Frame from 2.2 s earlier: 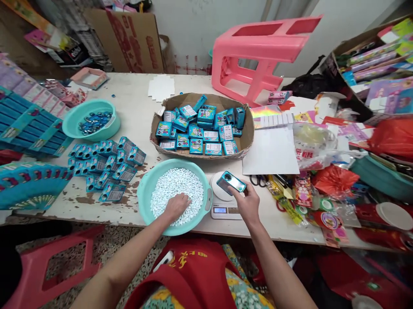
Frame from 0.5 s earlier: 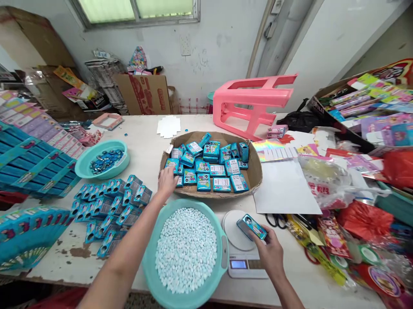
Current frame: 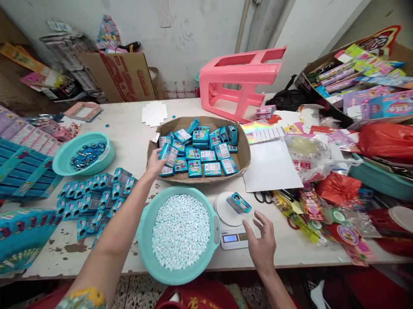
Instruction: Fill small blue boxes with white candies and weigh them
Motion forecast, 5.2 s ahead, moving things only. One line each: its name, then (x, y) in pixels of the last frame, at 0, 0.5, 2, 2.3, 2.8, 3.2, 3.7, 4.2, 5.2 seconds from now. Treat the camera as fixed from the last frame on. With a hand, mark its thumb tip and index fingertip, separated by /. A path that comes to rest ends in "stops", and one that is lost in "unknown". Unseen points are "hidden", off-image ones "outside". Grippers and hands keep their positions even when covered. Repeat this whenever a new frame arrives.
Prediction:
small blue candy box: (168, 154) (191, 220) (240, 263) (200, 238) (188, 230) (189, 229) (187, 233) (186, 230) (198, 221)
left hand: (170, 160)/(164, 152) (178, 218)/(180, 208) (174, 212)/(178, 214) (166, 210)/(169, 213) (165, 210)/(169, 213) (167, 208)/(170, 215) (167, 211)/(169, 216) (169, 210)/(172, 223) unknown
right hand: (245, 221)/(254, 211) (206, 234)/(216, 204) (260, 241)/(231, 235) (198, 232)/(200, 217) (182, 236)/(183, 225) (182, 238)/(185, 225) (180, 239)/(183, 226) (179, 238)/(183, 225) (195, 229)/(199, 217)

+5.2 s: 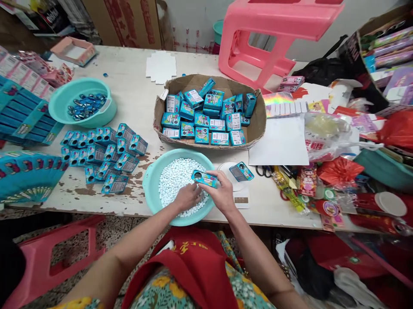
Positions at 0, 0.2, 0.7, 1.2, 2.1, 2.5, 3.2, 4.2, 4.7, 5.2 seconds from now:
small blue candy box: (241, 172) (241, 172) (241, 172) (241, 172) (241, 172) (241, 172) (244, 172) (192, 179) (135, 161) (137, 164)
small blue candy box: (205, 179) (202, 183) (191, 188) (190, 189) (188, 187) (243, 204) (275, 203) (275, 203) (272, 199) (239, 176)
right hand: (203, 184)/(207, 174) (198, 186)/(203, 177) (185, 193)/(188, 183) (185, 194)/(188, 184) (186, 191)/(188, 181) (242, 208)/(249, 197) (245, 176)/(256, 171) (197, 183)/(200, 170) (270, 197)/(283, 196) (239, 177)/(248, 168)

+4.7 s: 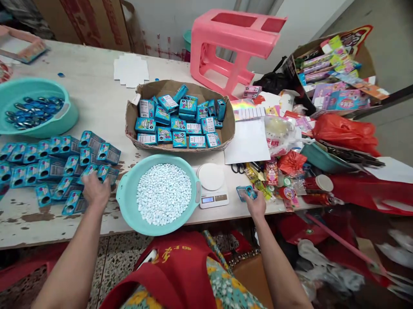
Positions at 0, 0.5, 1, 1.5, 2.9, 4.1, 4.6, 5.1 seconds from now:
small blue candy box: (246, 193) (217, 176) (217, 176) (217, 177) (217, 176) (216, 176) (143, 171) (119, 164)
left hand: (110, 177)/(96, 171) (179, 197)/(177, 189) (163, 182)/(165, 186) (169, 178)/(170, 184) (185, 196)/(182, 195) (174, 183)/(172, 186) (145, 173)/(137, 164) (114, 167)/(108, 160)
right hand: (244, 192)/(254, 189) (216, 177)/(224, 168) (241, 187)/(243, 183) (221, 183)/(226, 174) (217, 179)/(221, 173) (217, 180)/(222, 173) (181, 155)/(185, 141) (144, 128)/(151, 128)

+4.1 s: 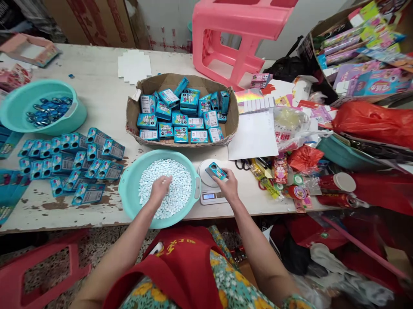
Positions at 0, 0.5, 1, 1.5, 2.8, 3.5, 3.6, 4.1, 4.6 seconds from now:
small blue candy box: (217, 173) (142, 166) (123, 159) stops
small blue candy box: (147, 121) (147, 121) (146, 124) hidden (179, 187) (167, 187) (166, 187) (166, 184) (169, 185)
left hand: (172, 178)/(170, 182) (139, 168)/(132, 159) (115, 162)/(110, 155) (158, 190)/(154, 175) (148, 169)/(154, 173) (145, 164)/(147, 171) (146, 164)/(148, 170) (147, 162)/(150, 170) (149, 161)/(153, 166)
right hand: (215, 177)/(222, 169) (174, 150)/(180, 135) (145, 124)/(152, 124) unknown

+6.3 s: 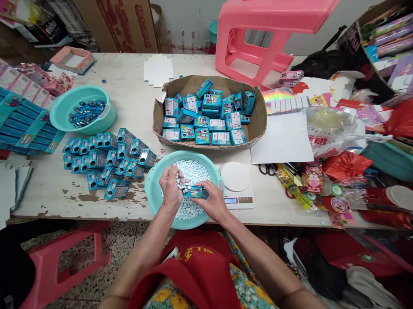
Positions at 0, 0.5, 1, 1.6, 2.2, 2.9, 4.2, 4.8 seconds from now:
small blue candy box: (194, 191) (196, 189) (209, 184) (238, 176) stops
small blue candy box: (220, 137) (220, 137) (220, 137) (220, 137) (220, 138) (219, 186) (196, 193) (190, 194)
left hand: (178, 166)/(179, 174) (183, 166)/(183, 176) (179, 174)/(180, 182) (187, 183)/(187, 187) (191, 185)/(186, 181) (183, 183)/(185, 185) (181, 179)/(180, 183) (173, 171)/(175, 177)
right hand: (192, 196)/(194, 187) (193, 194)/(195, 184) (212, 193)/(216, 180) (247, 173)/(258, 160) (219, 147)/(217, 133) (226, 197)/(216, 172) (198, 201)/(197, 186) (187, 201)/(188, 190)

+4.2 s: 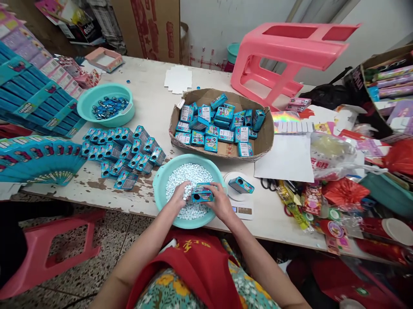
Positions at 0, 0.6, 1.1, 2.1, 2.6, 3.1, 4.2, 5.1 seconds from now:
small blue candy box: (202, 194) (198, 194) (198, 189) (215, 188) (211, 186) (198, 192) (207, 198) (199, 196)
left hand: (191, 180)/(188, 183) (188, 170)/(189, 176) (190, 167)/(191, 175) (206, 194)/(206, 191) (194, 196)/(192, 196) (183, 170)/(186, 176) (194, 177)/(195, 185) (192, 174)/(193, 181)
right hand: (203, 202)/(204, 188) (195, 200)/(197, 190) (195, 196)/(198, 187) (214, 193)/(218, 183) (208, 189)/(213, 182) (196, 197)/(199, 189) (203, 204)/(206, 195) (194, 201)/(198, 193)

